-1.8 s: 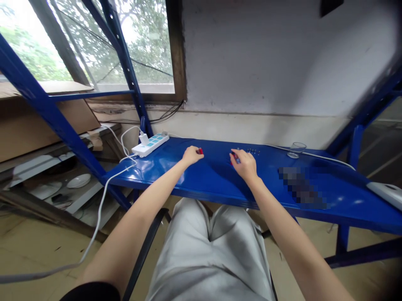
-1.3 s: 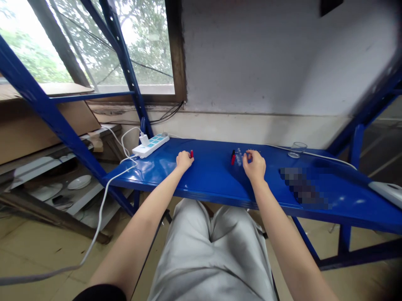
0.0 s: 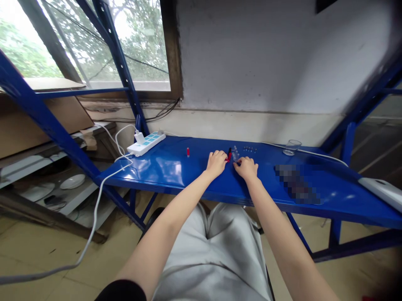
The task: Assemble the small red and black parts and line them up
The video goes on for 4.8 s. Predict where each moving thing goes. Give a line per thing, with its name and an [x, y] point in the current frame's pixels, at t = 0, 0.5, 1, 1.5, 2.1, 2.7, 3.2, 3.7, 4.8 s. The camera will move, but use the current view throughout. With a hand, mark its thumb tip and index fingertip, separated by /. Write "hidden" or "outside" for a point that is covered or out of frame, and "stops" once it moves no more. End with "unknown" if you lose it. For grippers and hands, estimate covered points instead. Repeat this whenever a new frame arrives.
small red part: [227, 160] [224, 156] [225, 156] [226, 157] [228, 158] [227, 160] [198, 151] [192, 152] [192, 152]
small clear tube: [236, 161] [236, 161] [233, 160] [231, 160] [231, 161] [213, 158] [198, 155] [192, 156] [192, 157]
left hand: [226, 161]/[227, 160] [221, 158]/[220, 157] [221, 158]/[221, 157] [222, 156]/[221, 156] [226, 160]/[229, 158] [226, 161]/[227, 160] [197, 148]/[198, 147] [192, 149]/[192, 149] [191, 149]/[191, 149]
right hand: [235, 163]/[237, 163] [235, 162]/[237, 163] [232, 164]/[233, 165] [232, 164]/[233, 165] [231, 163]/[232, 163] [229, 163]/[230, 165] stops

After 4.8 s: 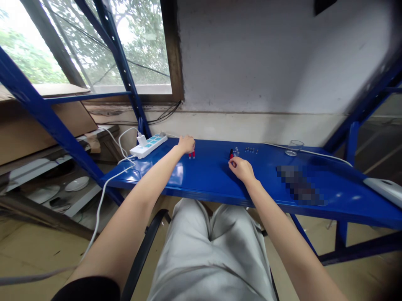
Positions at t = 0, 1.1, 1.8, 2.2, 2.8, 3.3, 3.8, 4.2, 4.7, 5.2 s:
small red part: [231, 156] [231, 156] [230, 158] [227, 157] [226, 156] [229, 158] [228, 160] [229, 161] [215, 152] [198, 154]
small clear tube: hidden hidden [237, 158] [237, 159] [233, 159] [234, 161] [228, 159] [223, 157] [216, 155] [198, 158]
left hand: [193, 150]/[193, 151] [227, 162]/[231, 151] [227, 159]/[227, 159] [224, 158]/[223, 158] [221, 158]/[221, 158] [225, 161]/[229, 156] [225, 161]/[226, 161] [226, 161]/[227, 161] [211, 149]/[213, 150] [195, 148]/[197, 150]
right hand: [231, 163]/[230, 165] [237, 163]/[239, 162] [235, 160]/[237, 160] [236, 161]/[236, 162] [234, 163]/[234, 164] [233, 162]/[234, 162] [234, 162]/[233, 163] [233, 163]/[233, 165] [229, 162]/[229, 161] [229, 161]/[229, 162]

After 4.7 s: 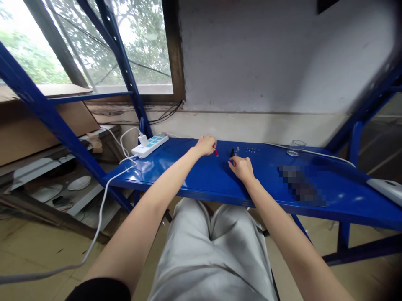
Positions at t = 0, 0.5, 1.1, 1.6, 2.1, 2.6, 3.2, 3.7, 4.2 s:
small red part: [216, 152] [199, 154] stops
small black part: hidden hidden hidden [232, 155] [232, 155] [229, 155] [225, 156] [219, 157] [218, 156]
small clear tube: [217, 156] [199, 158] stops
left hand: [212, 149]/[214, 150] [196, 148]/[198, 150] [196, 148]/[198, 150] [198, 150]/[199, 150] [210, 144]/[212, 142] [230, 160]/[234, 149] [225, 156]/[225, 156] [219, 157]/[219, 157] [218, 157]/[218, 157]
right hand: [230, 162]/[230, 161] [231, 161]/[230, 162] [231, 161]/[230, 163] [231, 161]/[231, 163] [236, 161]/[236, 163] [239, 162]/[238, 160] [233, 161]/[234, 157] stops

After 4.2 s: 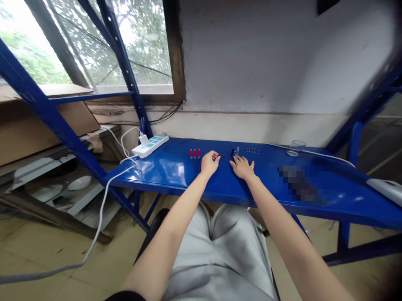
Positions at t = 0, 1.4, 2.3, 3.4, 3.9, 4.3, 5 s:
small black part: [219, 156] [224, 156] [228, 158] [206, 153] stops
small clear tube: [236, 154] [231, 156] [232, 157] [206, 157] stops
left hand: [219, 157]/[219, 156] [220, 158]/[221, 155] [226, 157]/[225, 158] [209, 145]/[208, 146] [204, 149]/[205, 150] [203, 151]/[206, 149] [232, 156]/[235, 145]
right hand: [232, 160]/[233, 157] [235, 157]/[234, 156] [236, 155]/[234, 154] [234, 157]/[233, 152] [232, 157]/[232, 154] [236, 155]/[234, 154] [242, 160]/[241, 156]

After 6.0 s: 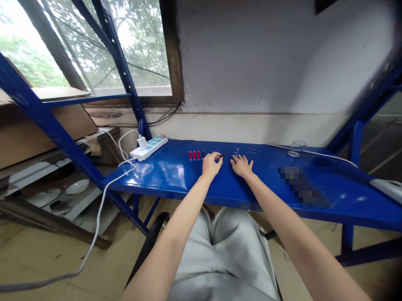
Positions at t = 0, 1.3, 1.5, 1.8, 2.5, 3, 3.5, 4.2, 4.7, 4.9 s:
small black part: [220, 156] [223, 159] [225, 158] [229, 158] [210, 154] stops
small clear tube: [235, 156] [232, 155] [233, 155] [233, 157] [210, 159] [208, 159] [208, 159] hidden hidden hidden
left hand: [221, 159]/[221, 156] [220, 159]/[220, 158] [222, 160]/[222, 158] [227, 160]/[226, 158] [208, 151]/[212, 153] [205, 152]/[210, 153] [205, 152]/[209, 153] [209, 154]/[211, 156] [205, 158]/[207, 163] [206, 158]/[207, 163]
right hand: [232, 160]/[233, 156] [239, 152]/[237, 154] [240, 152]/[238, 153] [236, 153]/[235, 155] [237, 157]/[235, 155] [237, 158]/[234, 156] [237, 158]/[234, 156] [237, 158]/[234, 156] [233, 159]/[233, 163] [233, 159]/[232, 163]

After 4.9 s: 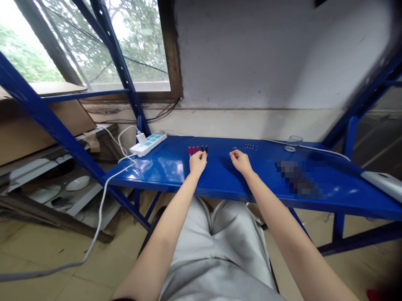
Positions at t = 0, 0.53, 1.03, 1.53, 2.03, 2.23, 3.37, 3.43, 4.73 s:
small black part: [207, 150] [207, 150] [207, 150] [207, 150] [207, 150] [206, 150] [214, 154] stops
right hand: [231, 153]/[230, 157] [231, 154]/[231, 158] [230, 154]/[230, 158] [226, 155]/[225, 157] [208, 155]/[209, 150] [205, 156]/[206, 149] [219, 155]/[213, 152] [220, 155]/[214, 151] [221, 149]/[218, 158]

